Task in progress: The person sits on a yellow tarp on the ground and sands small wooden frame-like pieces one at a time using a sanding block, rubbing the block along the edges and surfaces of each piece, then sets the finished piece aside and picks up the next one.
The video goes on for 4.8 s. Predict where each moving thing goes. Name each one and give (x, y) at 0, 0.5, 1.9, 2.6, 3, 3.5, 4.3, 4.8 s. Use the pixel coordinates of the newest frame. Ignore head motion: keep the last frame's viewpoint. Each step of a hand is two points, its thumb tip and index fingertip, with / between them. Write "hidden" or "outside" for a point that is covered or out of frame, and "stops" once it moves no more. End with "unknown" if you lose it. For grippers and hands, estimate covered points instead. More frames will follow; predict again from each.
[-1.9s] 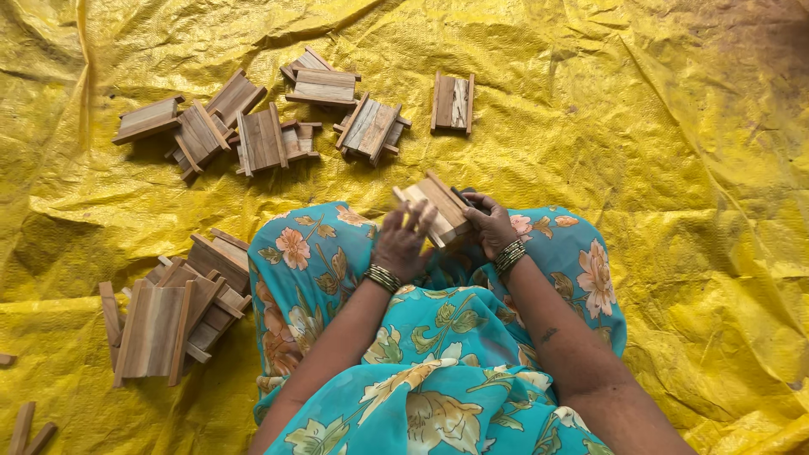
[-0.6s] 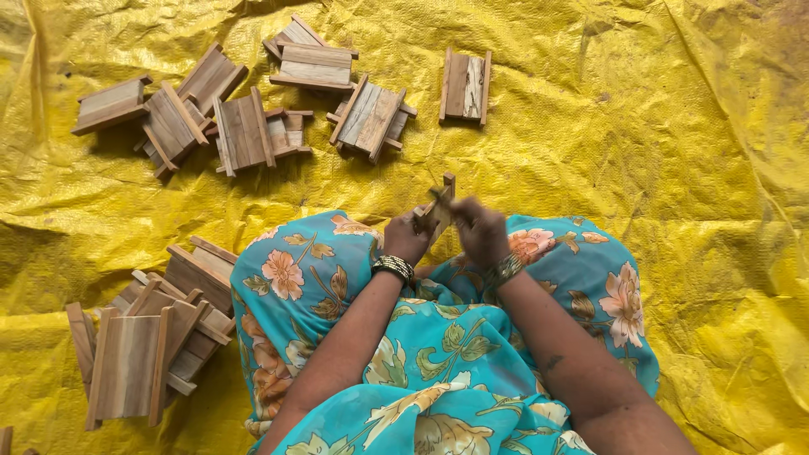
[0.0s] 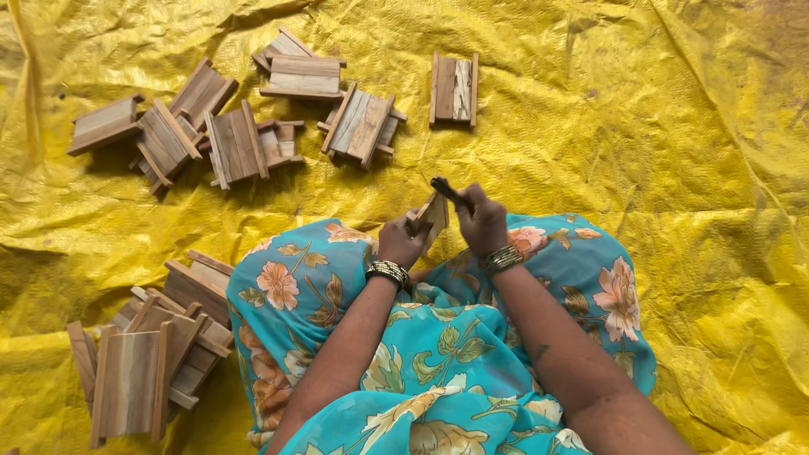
dark sanding block: (449, 192) (424, 208) (410, 222) (422, 220) (419, 215) (475, 181) (508, 178) (449, 208)
left hand: (432, 225)/(424, 217) (424, 225)/(415, 212) (417, 235)/(410, 230) (425, 233)/(417, 228) (426, 232)/(420, 222) (424, 216)/(421, 212) (430, 225)/(419, 214) (418, 234)/(405, 223)
right hand: (452, 205)/(458, 204) (445, 208)/(447, 205) (439, 224)/(429, 210) (437, 231)/(439, 220) (432, 225)/(433, 206) (466, 187)/(465, 182) (504, 182)/(516, 157) (434, 214)/(442, 194)

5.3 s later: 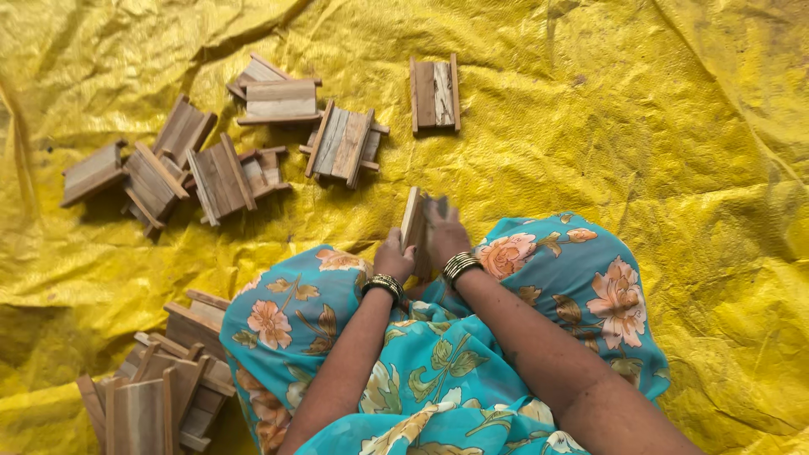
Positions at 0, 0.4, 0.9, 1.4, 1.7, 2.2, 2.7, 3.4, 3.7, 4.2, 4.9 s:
dark sanding block: (436, 207) (439, 217) (420, 209) (428, 228) (442, 202) (436, 212) (435, 219) (453, 194) (425, 222) (446, 201) (470, 183)
wooden panel with side rails: (416, 230) (417, 230) (408, 234) (416, 230) (421, 233) (418, 232) (417, 231) (428, 219) (432, 211) stops
left hand: (415, 245)/(402, 231) (413, 246)/(400, 233) (411, 249)/(399, 236) (413, 248)/(399, 236) (417, 250)/(403, 235) (417, 248)/(402, 237) (416, 245)/(400, 233) (422, 240)/(418, 224) (415, 240)/(412, 228) (425, 237)/(419, 216) (423, 238)/(421, 222)
right hand: (428, 227)/(432, 199) (436, 233)/(434, 211) (425, 237)/(419, 208) (435, 249)/(429, 225) (442, 220)/(433, 199) (436, 237)/(429, 213) (438, 244)/(429, 219) (450, 219)/(441, 200) (440, 243)/(421, 228) (461, 229)/(443, 211) (468, 204)/(454, 182)

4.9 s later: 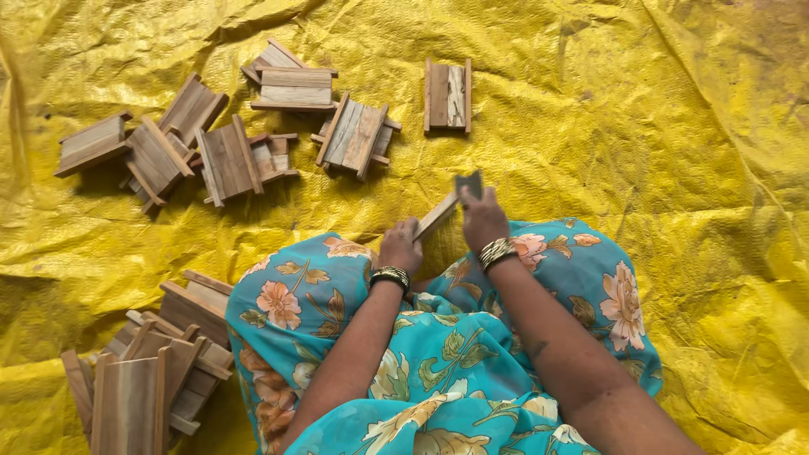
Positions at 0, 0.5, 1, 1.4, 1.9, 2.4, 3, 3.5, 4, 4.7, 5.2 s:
dark sanding block: (469, 188) (432, 204) (478, 176) (476, 168) (490, 183) (429, 241) (442, 238) (446, 220) (445, 209) (473, 183) (479, 182)
wooden panel with side rails: (435, 216) (431, 215) (433, 211) (438, 206) (447, 207) (431, 225) (430, 227) (430, 223) (424, 226) (421, 201) (412, 198)
left hand: (419, 240)/(418, 224) (418, 236)/(416, 222) (419, 234)/(415, 218) (417, 212)/(421, 201) (421, 212)/(429, 211) (416, 222)/(417, 230) (415, 224)/(414, 226) (419, 227)/(413, 229) (414, 230)/(410, 227) (410, 215)/(403, 210) (403, 216)/(395, 207)
right hand: (466, 209)/(454, 186) (442, 225)/(428, 207) (471, 185)/(468, 170) (481, 172)/(474, 171) (477, 181)/(473, 181) (439, 254)/(431, 251) (447, 249)/(442, 246) (446, 237)/(446, 226) (438, 224)/(439, 213) (468, 185)/(465, 172) (477, 186)/(478, 174)

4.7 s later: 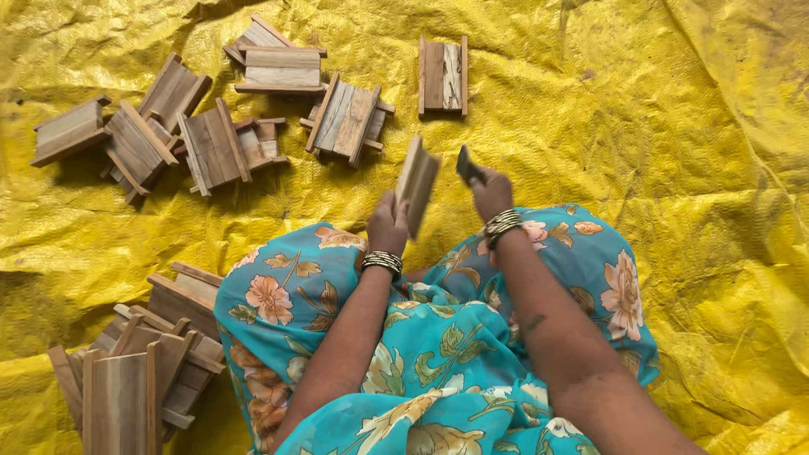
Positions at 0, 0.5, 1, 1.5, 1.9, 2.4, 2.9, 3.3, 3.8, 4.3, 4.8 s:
dark sanding block: (469, 167) (475, 166) (477, 165) (470, 163) (469, 166) (465, 171) (453, 175) (449, 174) (460, 180) (463, 186) (457, 194)
wooden panel with side rails: (416, 186) (407, 185) (100, 196) (82, 397) (77, 391) (136, 320) (169, 299) (187, 310) (166, 324) (104, 309) (136, 263)
left hand: (405, 201)/(398, 195) (398, 202)/(390, 192) (139, 219)/(128, 215) (99, 381)/(117, 379) (106, 367)/(112, 364) (159, 291)/(159, 297) (189, 288)/(156, 295) (208, 294)/(204, 293) (189, 315)/(194, 312) (147, 283)/(143, 292) (209, 231)/(185, 209)
right hand: (464, 169)/(461, 155) (474, 170)/(475, 157) (474, 163)/(471, 154) (466, 164)/(462, 156) (471, 173)/(469, 169) (464, 175)/(462, 171) (456, 180)/(454, 176) (455, 181)/(452, 178) (466, 187)/(463, 180) (468, 191)/(468, 182) (465, 202)/(463, 192)

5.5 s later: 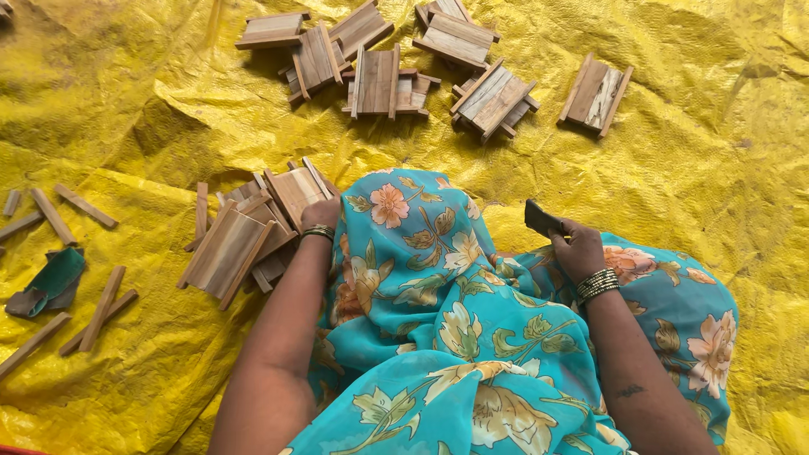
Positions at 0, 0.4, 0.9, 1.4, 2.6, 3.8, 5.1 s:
dark sanding block: (544, 221) (538, 222) (530, 223) (514, 251) (563, 214) (564, 219) hidden
wooden panel with side rails: (305, 191) (320, 199) stops
stacked pair of wooden panels: (375, 82) (375, 82) (375, 82) (374, 94) (563, 195) (562, 200) (583, 193)
left hand: (341, 205)/(337, 207) (332, 224)/(330, 224) (394, 105)/(370, 98) (386, 141)/(335, 108) (528, 256)/(508, 202) (537, 264)/(528, 202) (505, 205)/(493, 182)
right hand: (550, 231)/(550, 221) (546, 231)/(546, 220) (535, 232)/(536, 221) (523, 260)/(520, 257) (533, 220)/(533, 225) (532, 237)/(542, 233) (600, 229)/(591, 225)

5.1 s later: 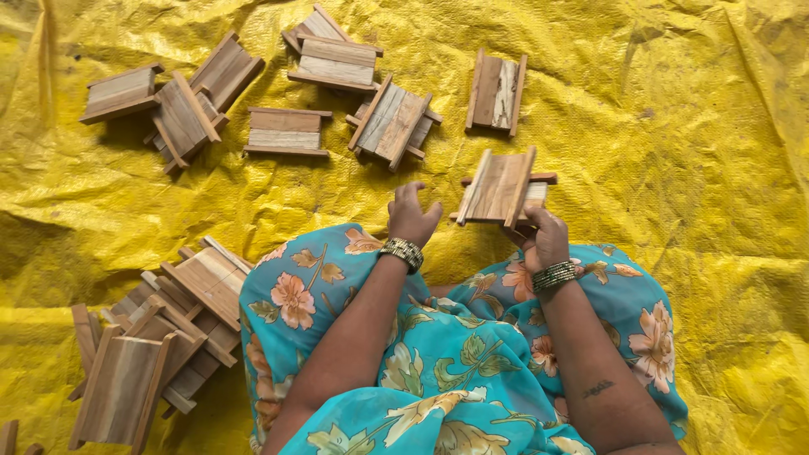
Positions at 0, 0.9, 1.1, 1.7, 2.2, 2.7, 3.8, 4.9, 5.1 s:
dark sanding block: hidden hidden hidden (572, 143) (535, 186) (510, 211) (503, 201) (440, 226) (475, 209)
stacked pair of wooden panels: (501, 188) (509, 183) (524, 119) (484, 91) stops
two-tone wooden panel with side rails: (286, 133) (292, 149) (289, 154) (343, 120) (465, 221) (461, 227) (453, 220) (454, 224) (447, 225)
left hand: (437, 204)/(419, 183) (297, 187)/(295, 126) (292, 191)/(291, 127) (346, 168)/(323, 114) (440, 201)/(416, 172) (434, 201)/(415, 202) (420, 191)/(429, 198) (421, 201)/(426, 204) (424, 202)/(425, 201)
right hand: (532, 207)/(524, 204) (554, 220)/(542, 213) (563, 172)/(550, 162) (581, 149)/(566, 147) (538, 197)/(530, 191) (518, 217)/(532, 189) (506, 207)/(501, 197) (453, 247)/(442, 213) (483, 231)/(478, 201)

